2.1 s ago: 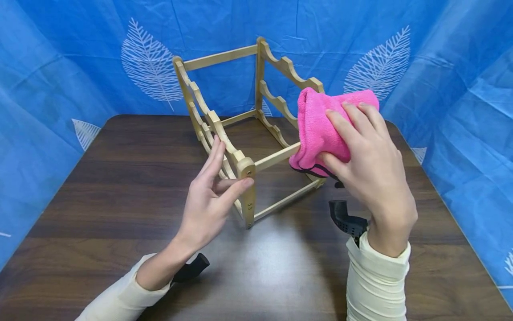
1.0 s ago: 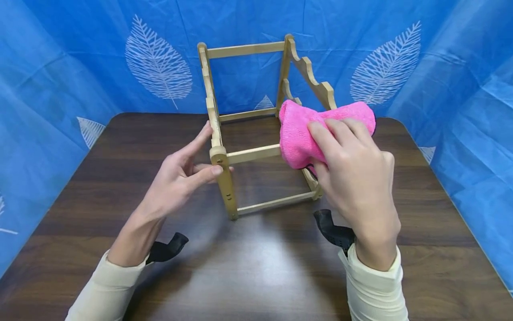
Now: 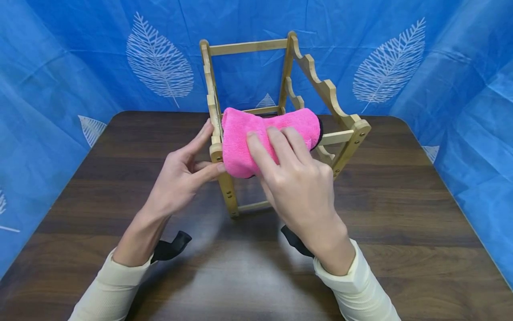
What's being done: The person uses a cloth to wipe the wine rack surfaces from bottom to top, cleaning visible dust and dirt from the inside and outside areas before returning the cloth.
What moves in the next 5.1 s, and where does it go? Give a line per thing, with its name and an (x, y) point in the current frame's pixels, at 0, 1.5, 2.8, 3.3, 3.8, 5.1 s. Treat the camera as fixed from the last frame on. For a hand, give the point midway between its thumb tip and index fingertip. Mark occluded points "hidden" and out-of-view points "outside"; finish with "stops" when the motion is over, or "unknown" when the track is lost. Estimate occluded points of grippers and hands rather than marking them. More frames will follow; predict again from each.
wooden wine rack: (267, 122) (269, 120) (268, 121) (268, 121) (268, 121) (254, 120)
pink cloth with black trim: (266, 141) (315, 140) (310, 141) (267, 141) (280, 142) hidden
left hand: (222, 143) (222, 140) (223, 141) (223, 141) (224, 141) (192, 130)
right hand: (255, 149) (302, 139) (298, 141) (256, 144) (269, 147) unknown

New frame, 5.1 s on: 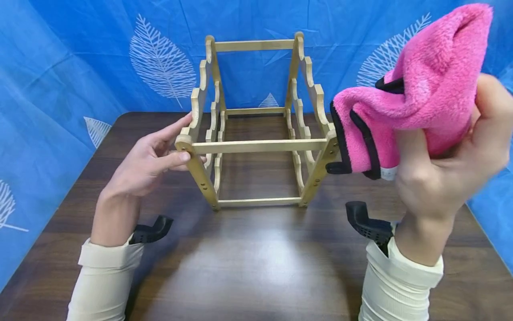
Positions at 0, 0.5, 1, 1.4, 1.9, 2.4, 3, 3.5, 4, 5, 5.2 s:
wooden wine rack: (256, 122) (246, 124) (225, 131) (228, 130) (230, 129) (229, 129) (217, 124) (232, 129) (254, 128) (247, 127) (250, 127)
pink cloth with black trim: hidden (365, 102) (349, 116) (330, 128) (323, 134) (334, 127) (347, 120) (354, 118) (373, 117) stops
left hand: (193, 133) (168, 122) (136, 135) (281, 160) (280, 169) (267, 171) (230, 160) (220, 176) (207, 166) (168, 125) (169, 123)

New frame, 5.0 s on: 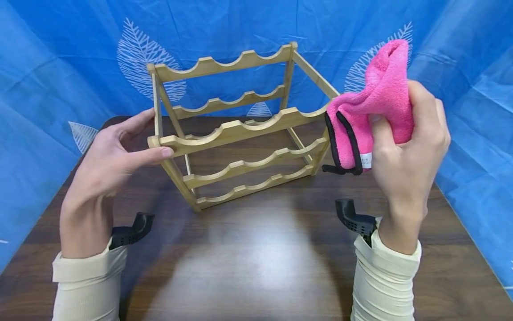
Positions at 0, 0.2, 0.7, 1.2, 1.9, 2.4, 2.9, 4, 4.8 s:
wooden wine rack: (244, 127) (248, 126) (253, 124) stops
pink cloth with black trim: (371, 109) (372, 109) (351, 112) (326, 122) (299, 135) (240, 158) (281, 145) (284, 173) (288, 218)
left hand: (166, 127) (167, 125) (165, 117) (165, 116) (164, 117) (165, 119) (166, 119) (164, 117) (164, 114)
right hand: (390, 91) (389, 90) (371, 104) (334, 122) (287, 140) (236, 165) (290, 144) (291, 170) (286, 208)

